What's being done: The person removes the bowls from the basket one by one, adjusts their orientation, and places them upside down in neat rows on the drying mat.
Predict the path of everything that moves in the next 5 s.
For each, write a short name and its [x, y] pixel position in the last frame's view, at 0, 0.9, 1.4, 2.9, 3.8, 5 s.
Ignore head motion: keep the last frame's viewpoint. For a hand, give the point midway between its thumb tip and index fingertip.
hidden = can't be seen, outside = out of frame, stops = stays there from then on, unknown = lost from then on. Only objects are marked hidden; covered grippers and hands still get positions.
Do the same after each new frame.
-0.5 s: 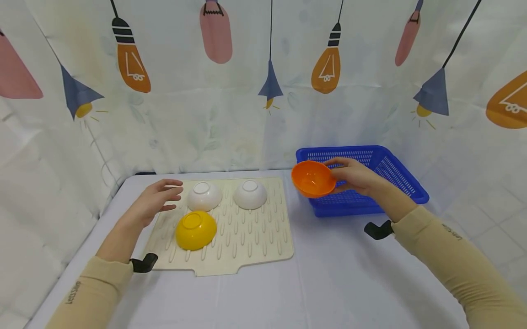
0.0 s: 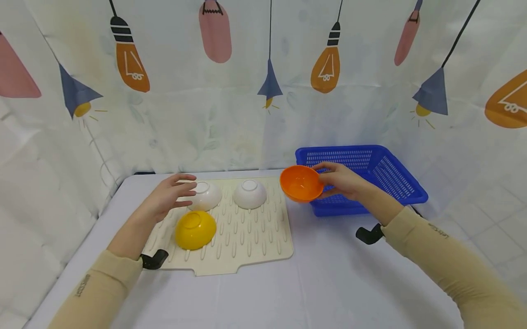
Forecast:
orange plastic bowl: [302, 184] [282, 192] [270, 195] [261, 202] [259, 205] [259, 206]
left hand: [185, 182] [212, 183] [228, 187] [239, 191] [237, 194] [246, 221]
right hand: [306, 177] [286, 184] [275, 188] [266, 194] stops

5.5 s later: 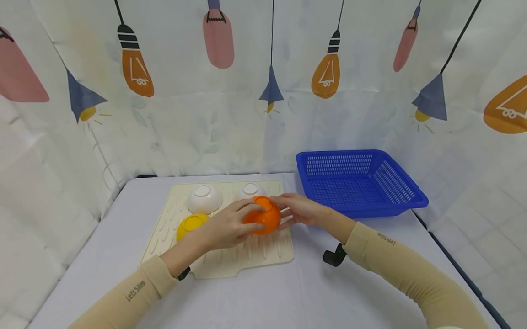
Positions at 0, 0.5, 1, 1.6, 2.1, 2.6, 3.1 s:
orange plastic bowl: [261, 215] [263, 218] [263, 217] [260, 217] [259, 217] [256, 218] [254, 225]
right hand: [261, 203] [260, 207] [260, 207] [260, 206] [258, 215] [253, 219] [250, 228]

